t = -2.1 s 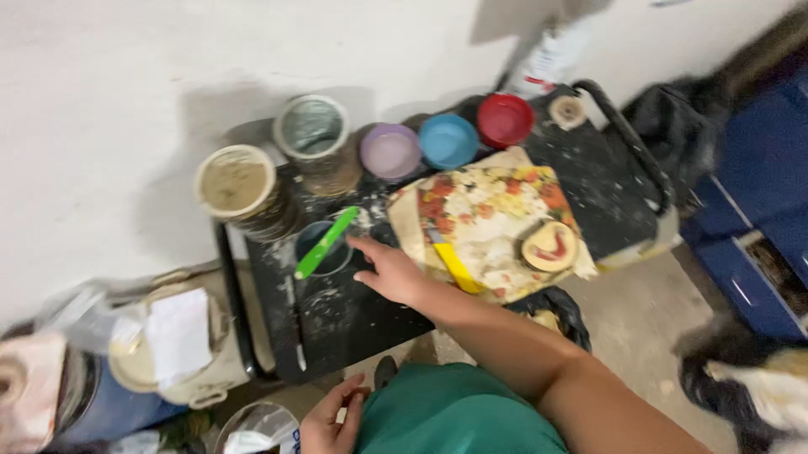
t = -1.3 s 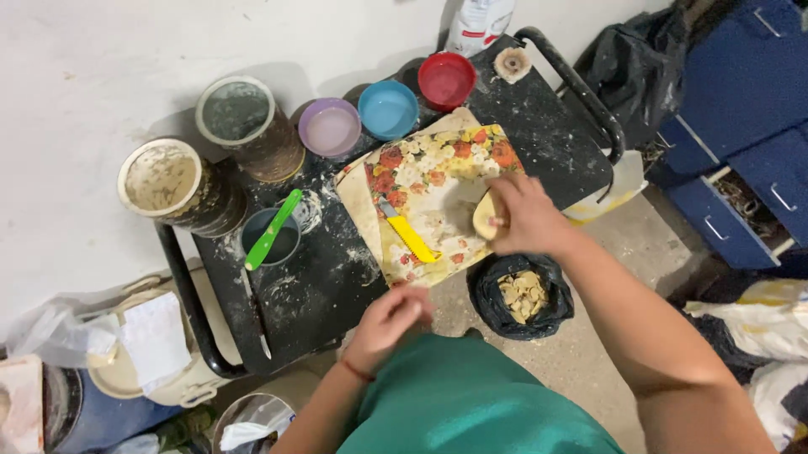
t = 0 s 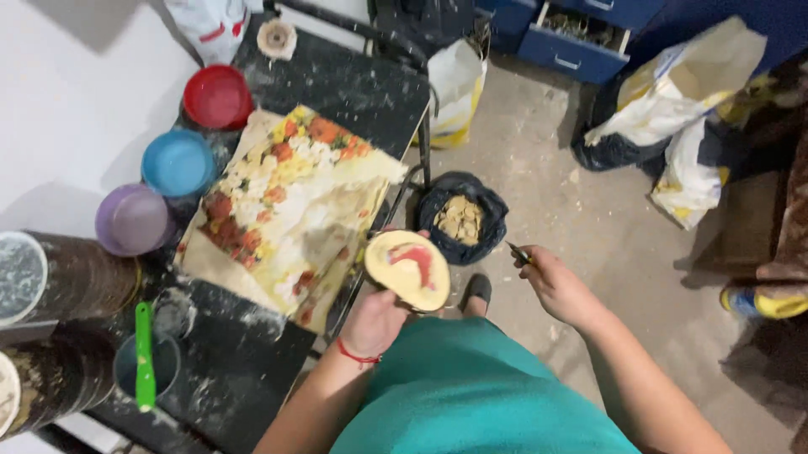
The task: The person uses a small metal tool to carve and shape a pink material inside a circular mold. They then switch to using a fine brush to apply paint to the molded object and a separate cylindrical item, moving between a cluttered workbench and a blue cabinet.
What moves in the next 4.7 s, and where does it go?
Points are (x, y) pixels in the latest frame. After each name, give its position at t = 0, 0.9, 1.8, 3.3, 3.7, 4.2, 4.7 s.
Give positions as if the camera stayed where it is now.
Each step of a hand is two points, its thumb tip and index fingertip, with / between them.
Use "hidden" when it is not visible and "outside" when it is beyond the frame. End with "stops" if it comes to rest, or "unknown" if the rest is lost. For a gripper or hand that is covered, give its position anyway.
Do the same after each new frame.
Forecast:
round plaster mold with pink denture: (408, 270) (586, 144) (506, 125) (521, 113) (537, 128) (525, 140) (526, 119)
yellow-handled knife: (520, 256) (619, 165) (599, 136) (563, 138) (565, 154) (575, 151) (580, 106)
left hand: (394, 289)/(405, 238) (585, 179)/(543, 111) (518, 135)/(486, 107) (529, 144)/(491, 92) (528, 157)/(513, 103) (528, 152)/(498, 120) (546, 164)/(484, 92)
right hand: (522, 266)/(514, 256) (603, 217)/(635, 155) (544, 165)/(577, 138) (556, 185)/(576, 131) (561, 207)/(575, 144) (562, 187)/(583, 143) (581, 120)/(584, 102)

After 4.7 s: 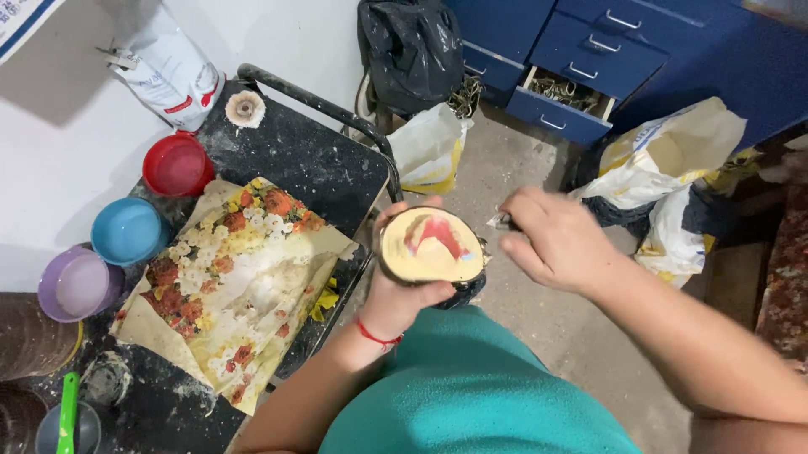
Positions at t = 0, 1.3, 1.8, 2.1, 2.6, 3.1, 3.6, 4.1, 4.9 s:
round plaster mold with pink denture: (432, 247) (453, 277) (450, 283) (435, 278) (436, 274) (441, 272) (443, 267) (420, 256) (423, 264)
yellow-handled knife: (505, 221) (486, 257) (481, 256) (497, 243) (486, 255) (482, 254) (485, 255) (474, 264) (476, 260)
left hand: (452, 291)/(403, 208) (418, 250)/(482, 254) (427, 275)/(448, 233) (395, 257)/(457, 256) (394, 248)/(459, 259) (405, 237)/(466, 264) (410, 233)/(463, 249) (382, 257)/(401, 204) (389, 263)/(424, 225)
right hand: (498, 242)/(508, 218) (493, 256)/(497, 272) (482, 257)/(496, 273) (499, 245)/(490, 245) (490, 254)/(501, 259) (488, 257)/(500, 251) (489, 258)/(495, 248) (480, 278)/(472, 300) (488, 266)/(481, 269)

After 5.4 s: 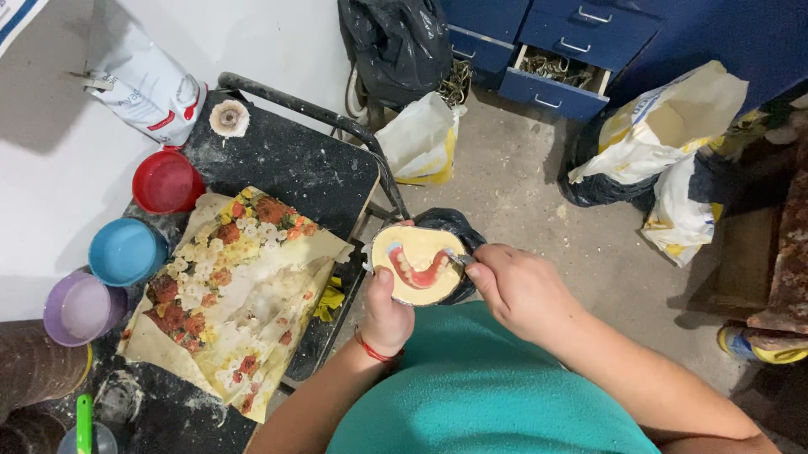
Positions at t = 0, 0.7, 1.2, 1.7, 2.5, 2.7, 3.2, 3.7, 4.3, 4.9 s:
round plaster mold with pink denture: (418, 265) (416, 279) (412, 280) (416, 280) (415, 278) (421, 277) (418, 275) (408, 275) stops
yellow-handled knife: (462, 261) (457, 271) (462, 277) (458, 280) (457, 257) (459, 258) (452, 257) (444, 257) (438, 255) (436, 248)
left hand: (386, 268)/(412, 224) (393, 283)/(407, 239) (375, 285)/(409, 233) (386, 280)/(414, 236) (421, 308)/(393, 244) (424, 305)/(401, 253) (425, 306)/(400, 252) (415, 303)/(389, 251) (416, 306)/(387, 256) (422, 305)/(389, 256)
right hand: (472, 265)/(477, 269) (464, 270)/(472, 288) (477, 278)/(476, 280) (471, 280)/(482, 284) (470, 264)/(467, 272) (466, 266)/(479, 283) (454, 264)/(466, 281) (446, 263)/(459, 284) (438, 259)/(452, 290) (438, 247)/(445, 280)

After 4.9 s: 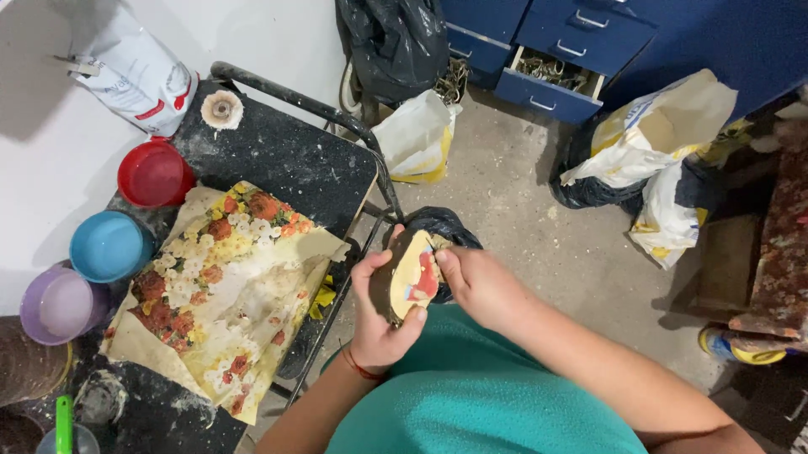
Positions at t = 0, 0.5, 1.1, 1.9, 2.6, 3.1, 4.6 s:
round plaster mold with pink denture: (409, 275) (394, 265) (408, 270) (407, 271) (405, 264) (424, 262) (447, 279)
yellow-handled knife: (436, 250) (453, 250) (439, 252) (435, 250) (482, 246) (490, 256) (482, 220)
left hand: (422, 307)/(389, 257) (400, 300)/(370, 238) (425, 308)/(373, 237) (426, 309)/(379, 242) (348, 256)/(417, 239) (356, 242)/(435, 252) (450, 278)/(465, 237)
right hand: (439, 249)/(445, 282) (459, 246)/(451, 250) (445, 255)/(448, 259) (439, 251)/(443, 259) (475, 254)/(494, 256) (455, 306)/(498, 255) (474, 276)/(460, 188)

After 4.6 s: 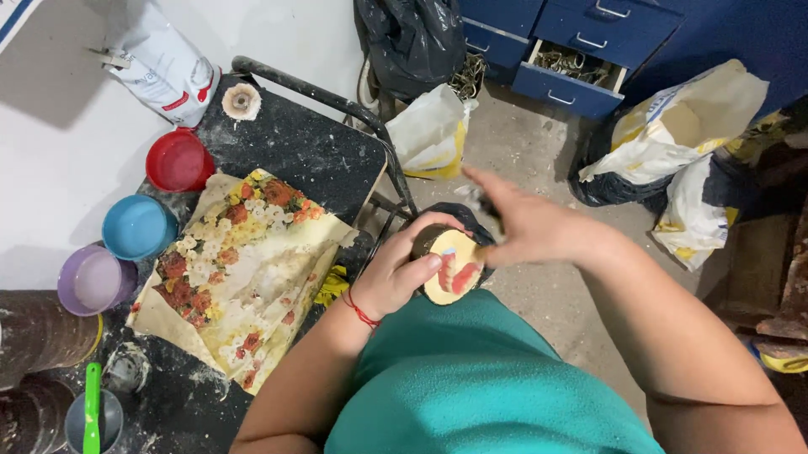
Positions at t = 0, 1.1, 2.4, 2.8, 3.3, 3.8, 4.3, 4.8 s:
round plaster mold with pink denture: (451, 265) (457, 296) (271, 300) (264, 285) hidden hidden hidden hidden
yellow-handled knife: (480, 202) (449, 227) (380, 230) (280, 206) hidden hidden hidden hidden
left hand: (443, 253)/(461, 217) (422, 286)/(438, 276) (190, 293)/(207, 304) outside outside outside outside outside
right hand: (470, 255)/(461, 171) (446, 239)/(436, 217) (365, 254)/(387, 236) (291, 211)/(264, 201) (224, 416)/(230, 407) outside outside outside

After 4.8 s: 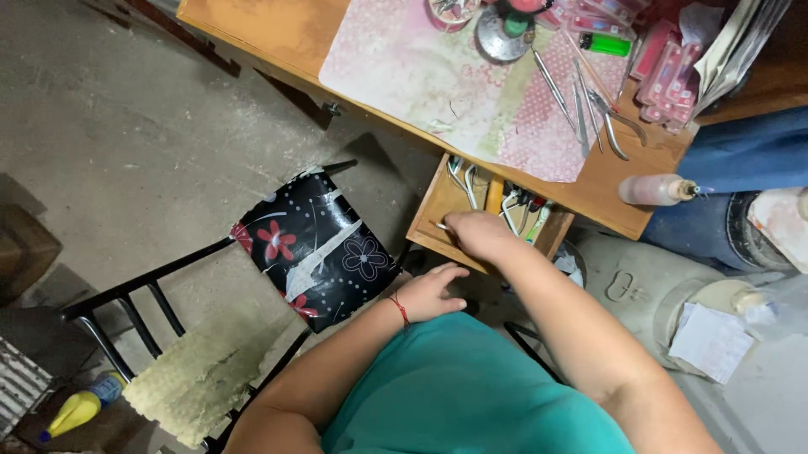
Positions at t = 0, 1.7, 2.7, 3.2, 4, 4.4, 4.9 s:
small wooden drawer: (486, 217) (518, 212) stops
fine blue paintbrush: (446, 227) (685, 440) outside outside (663, 295) (681, 311) (608, 193)
small cup with orange-pink inside: hidden outside (268, 291) (246, 300) (429, 359) (467, 374) (444, 367)
translucent plastic bottle of pink liquid: hidden outside outside outside (642, 327) (684, 350) (550, 222)
left hand: (468, 302)/(469, 273) outside (274, 302)/(264, 264) (256, 309)/(241, 276) (434, 364)/(437, 342) (470, 379)/(474, 361) (458, 392)/(449, 337)
right hand: (458, 237)/(453, 233) outside/(689, 436) outside unknown

